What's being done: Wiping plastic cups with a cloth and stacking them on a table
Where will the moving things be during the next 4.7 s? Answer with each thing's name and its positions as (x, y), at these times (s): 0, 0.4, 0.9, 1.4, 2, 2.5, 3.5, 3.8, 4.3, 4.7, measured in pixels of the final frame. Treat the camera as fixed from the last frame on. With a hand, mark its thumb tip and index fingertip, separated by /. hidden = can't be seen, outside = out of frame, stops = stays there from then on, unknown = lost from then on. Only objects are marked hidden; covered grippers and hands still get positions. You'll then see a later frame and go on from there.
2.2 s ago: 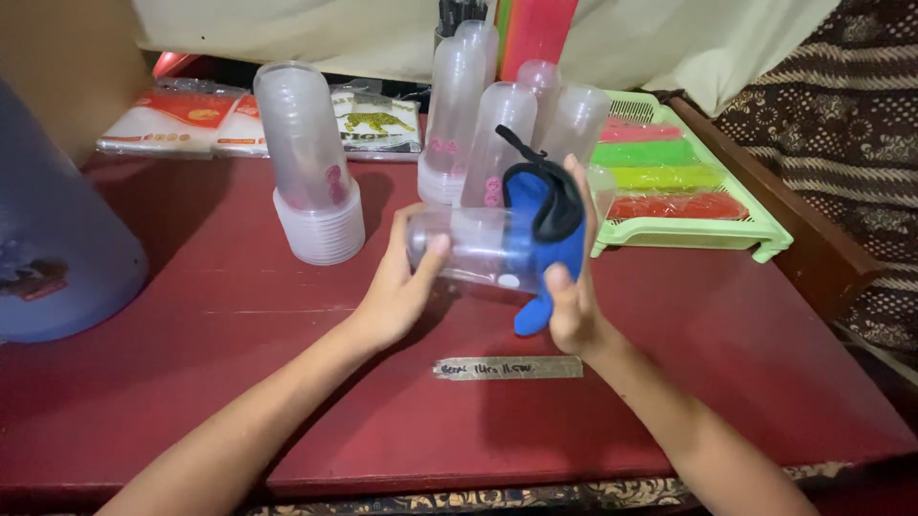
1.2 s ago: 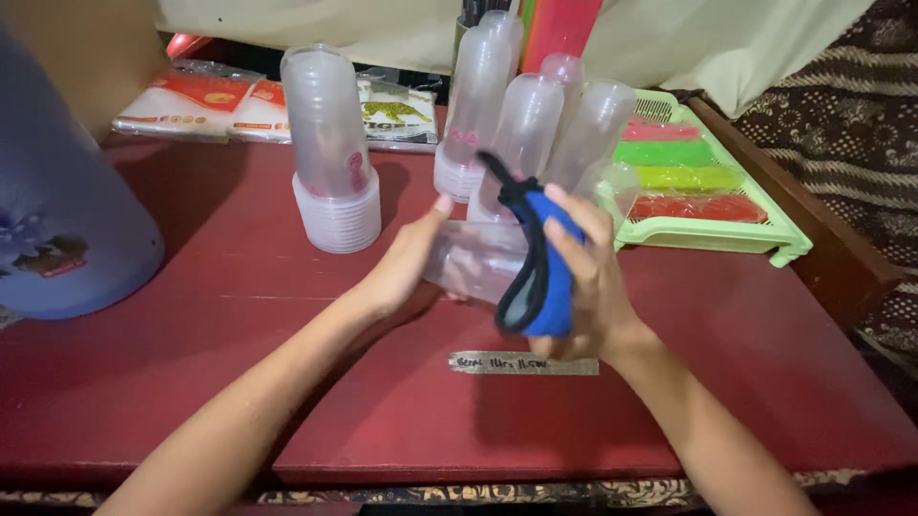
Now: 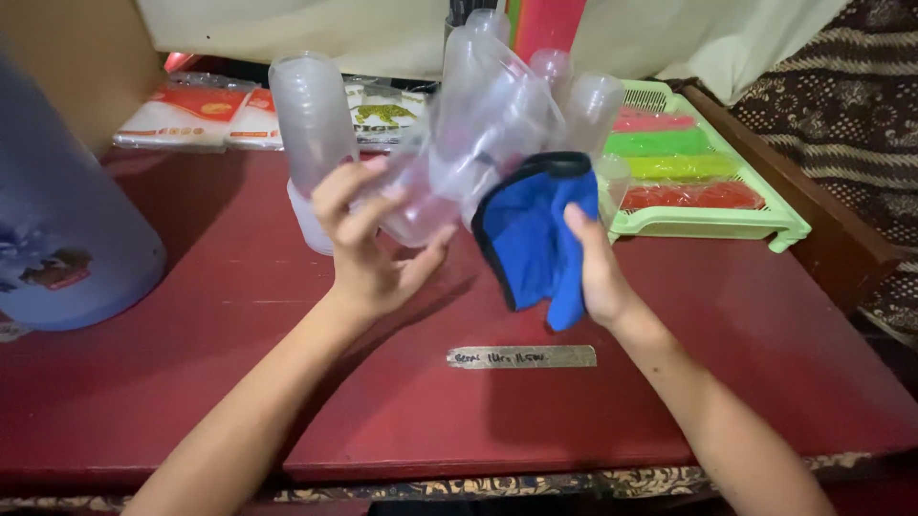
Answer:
blue cloth with black trim: (536, 232) (468, 314) (482, 330) (482, 331) (476, 331) (485, 337) (502, 326) stops
clear plastic cup with pink sticker: (459, 158) (414, 122) (539, 228) (506, 245) (502, 250) (483, 261) (479, 200) (318, 69) (251, 43) (288, 57)
left hand: (450, 231)/(398, 194) (405, 208)/(318, 134) (489, 328)/(481, 260) (489, 351)/(474, 268) (457, 366)/(458, 272) (463, 350)/(471, 250) (457, 249)/(430, 170) (360, 145)/(281, 90) (296, 103)/(217, 58) (315, 113)/(261, 81)
right hand: (565, 208)/(534, 188) (458, 418)/(425, 319) (522, 244)/(554, 180) (481, 276)/(500, 208) (477, 296)/(505, 203) (477, 320)/(474, 237) (528, 223)/(621, 151) (504, 245)/(515, 210) (490, 258)/(498, 222) (488, 262)/(494, 227)

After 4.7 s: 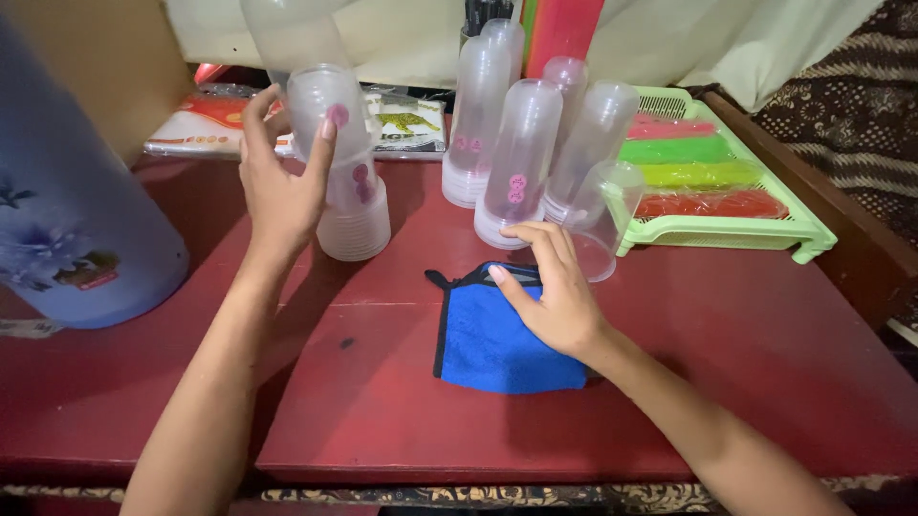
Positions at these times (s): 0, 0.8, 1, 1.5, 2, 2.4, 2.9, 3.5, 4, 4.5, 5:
blue cloth with black trim: (506, 333) (506, 333) (506, 333) (506, 333) (506, 333) (506, 333) (506, 333) (506, 333) (506, 333) (506, 333) (505, 294)
clear plastic cup with pink sticker: (308, 69) (331, 129) stops
clear plastic cup with pink sticker: (601, 218) (601, 218) (601, 218) (601, 218) (595, 222) (595, 223) (599, 216) (583, 221) (505, 205) (436, 228) (421, 220)
left hand: (333, 122)/(283, 92) (320, 125)/(274, 99) (316, 123)/(271, 102) (323, 130)/(276, 108) (338, 137)/(285, 107) (343, 141)/(297, 112) (348, 147)/(295, 117) (470, 253)/(443, 175) (446, 227)/(439, 187) (419, 186)/(439, 186) (388, 178)/(429, 192)
right hand: (498, 268)/(505, 234) (501, 268)/(504, 231) (508, 259)/(515, 223) (601, 193)/(663, 161) (592, 196)/(639, 166) (591, 196)/(638, 167) (597, 191)/(656, 156) (654, 170)/(633, 161) (545, 257)/(565, 185) (467, 352)/(477, 260) (489, 318)/(466, 298)

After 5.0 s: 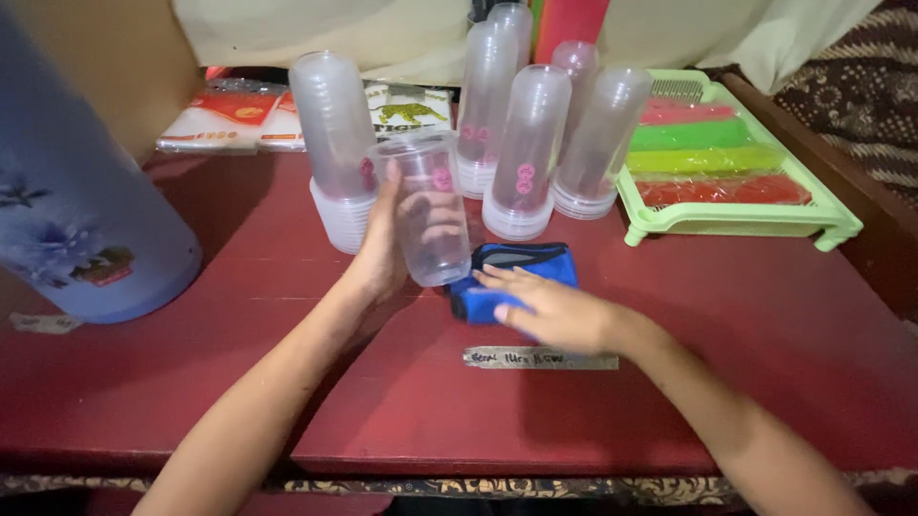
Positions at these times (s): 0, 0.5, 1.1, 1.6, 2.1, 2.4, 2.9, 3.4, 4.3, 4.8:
blue cloth with black trim: (514, 284) (576, 213) (511, 269) (521, 267) (531, 257) (528, 259) (523, 266) (522, 267) (542, 258) (529, 267)
clear plastic cup with pink sticker: (426, 209) (451, 227) (480, 232) (494, 235) (501, 228) (498, 229) (492, 236) (487, 239) (509, 237) (497, 235)
left hand: (394, 168)/(436, 182) (426, 180)/(455, 186) (473, 220)/(472, 182) (507, 243)/(487, 203) (493, 233)/(484, 190) (467, 224)/(488, 188) (503, 252)/(487, 174) (506, 272)/(493, 200) (491, 239)/(499, 219) (474, 232)/(490, 210)
right hand: (498, 308)/(474, 288) (613, 183)/(595, 207) (506, 267)/(527, 194) (515, 266)/(547, 196) (512, 252)/(535, 194) (532, 251)/(551, 200) (517, 269)/(549, 197) (513, 271)/(526, 199) (537, 240)/(547, 193) (526, 250)/(549, 193)

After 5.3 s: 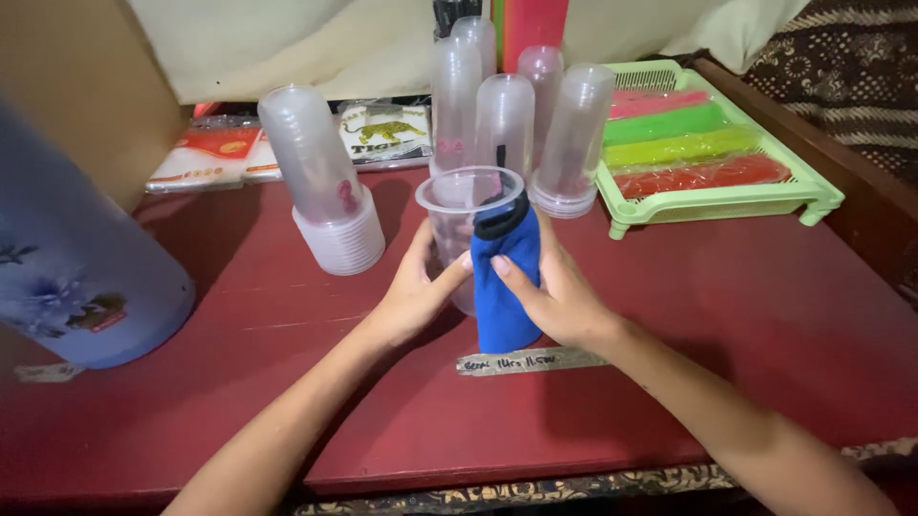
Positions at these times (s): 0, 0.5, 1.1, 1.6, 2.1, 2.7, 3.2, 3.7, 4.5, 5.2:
blue cloth with black trim: (505, 272) (520, 256) (518, 258) (520, 261) (504, 271) (492, 264) (500, 281) (499, 290) (482, 305) (510, 277)
clear plastic cup with pink sticker: (468, 234) (473, 233) (476, 230) (479, 229) (453, 242) (445, 237) (473, 232) (475, 234) (468, 232) (469, 272)
left hand: (478, 255)/(467, 210) (448, 233)/(443, 207) (479, 256)/(466, 213) (461, 246)/(465, 210) (479, 280)/(454, 199) (455, 241)/(455, 220) (462, 229)/(485, 228) (401, 274)/(434, 271) (448, 222)/(494, 238) (506, 320)/(481, 222)
right hand: (496, 262)/(515, 196) (525, 235)/(521, 205) (518, 240)/(523, 194) (519, 242)/(523, 197) (496, 272)/(509, 197) (472, 303)/(474, 220) (473, 340)/(461, 279) (464, 344)/(460, 283) (492, 374)/(442, 306) (502, 356)/(479, 210)

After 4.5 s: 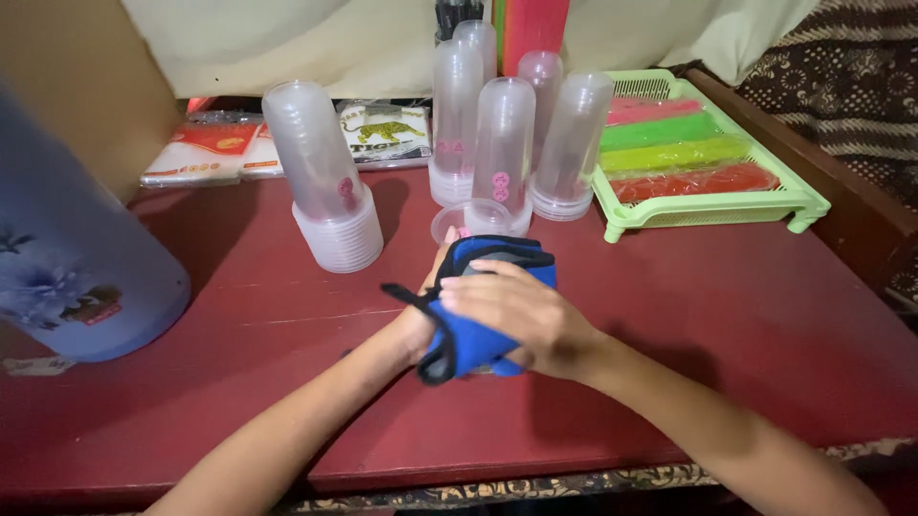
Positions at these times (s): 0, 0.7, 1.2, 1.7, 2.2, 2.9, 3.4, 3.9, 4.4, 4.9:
blue cloth with black trim: (485, 307) (512, 281) (527, 283) (522, 279) (522, 279) (526, 284) (525, 286) (533, 255) (497, 311) (497, 312)
clear plastic cup with pink sticker: (469, 235) (471, 274) (475, 278) (475, 283) (478, 282) (462, 312) (459, 310) (462, 244) (396, 215) (512, 213)
left hand: (451, 224)/(494, 241) (507, 322)/(483, 226) (509, 311)/(492, 232) (505, 320)/(488, 226) (500, 328)/(490, 234) (496, 313)/(488, 264) (492, 306)/(494, 291) (489, 285)/(444, 204) (440, 282)/(357, 187) (497, 302)/(457, 204)
right hand: (495, 375)/(445, 308) (505, 358)/(483, 214) (498, 272)/(501, 189) (502, 287)/(503, 201) (514, 351)/(498, 218) (534, 374)/(491, 234) (514, 328)/(488, 223) (538, 226)/(527, 218) (459, 381)/(454, 294) (545, 231)/(510, 212)

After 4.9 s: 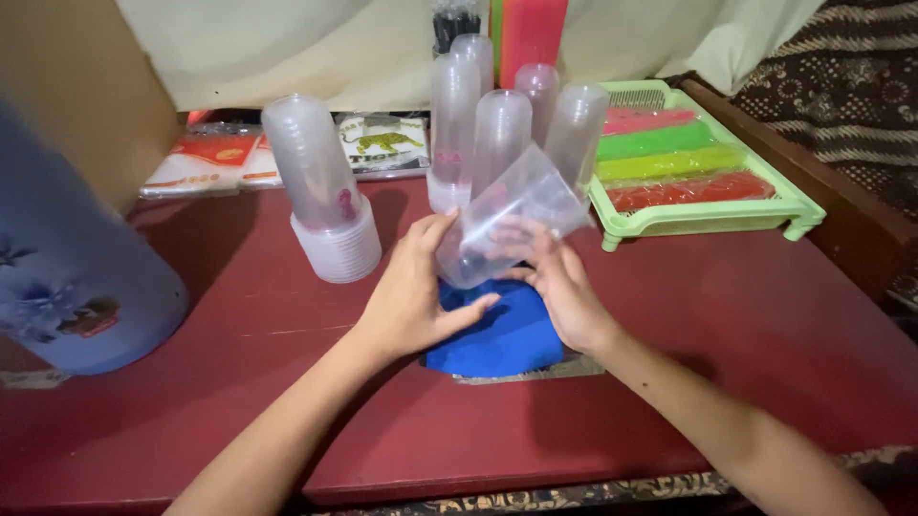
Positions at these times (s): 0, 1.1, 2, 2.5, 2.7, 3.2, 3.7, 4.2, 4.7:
clear plastic cup with pink sticker: (509, 218) (268, 35) (300, 147) stops
stack of clear plastic cups: (499, 161) (499, 161) (499, 161) (499, 161) (499, 161) (502, 161) (500, 158) (540, 114) (559, 116)
clear plastic cup with pink sticker: hidden (502, 148) (502, 148) (502, 148) (502, 148) (500, 142) (500, 139) (552, 97) (589, 109)
left hand: (494, 305)/(455, 208) outside (372, 174)/(308, 123) (487, 289)/(454, 208) (491, 274)/(446, 190) (484, 144)/(475, 131) (473, 149)/(485, 140) (505, 163)/(471, 130) (504, 125)/(453, 80)
right hand: (541, 235)/(507, 216) (455, 350)/(445, 316) (461, 327)/(453, 298) (499, 255)/(529, 195) (506, 231)/(548, 171) (510, 137)/(540, 107) (495, 129)/(526, 114) (591, 93)/(580, 77) (657, 118)/(609, 86)

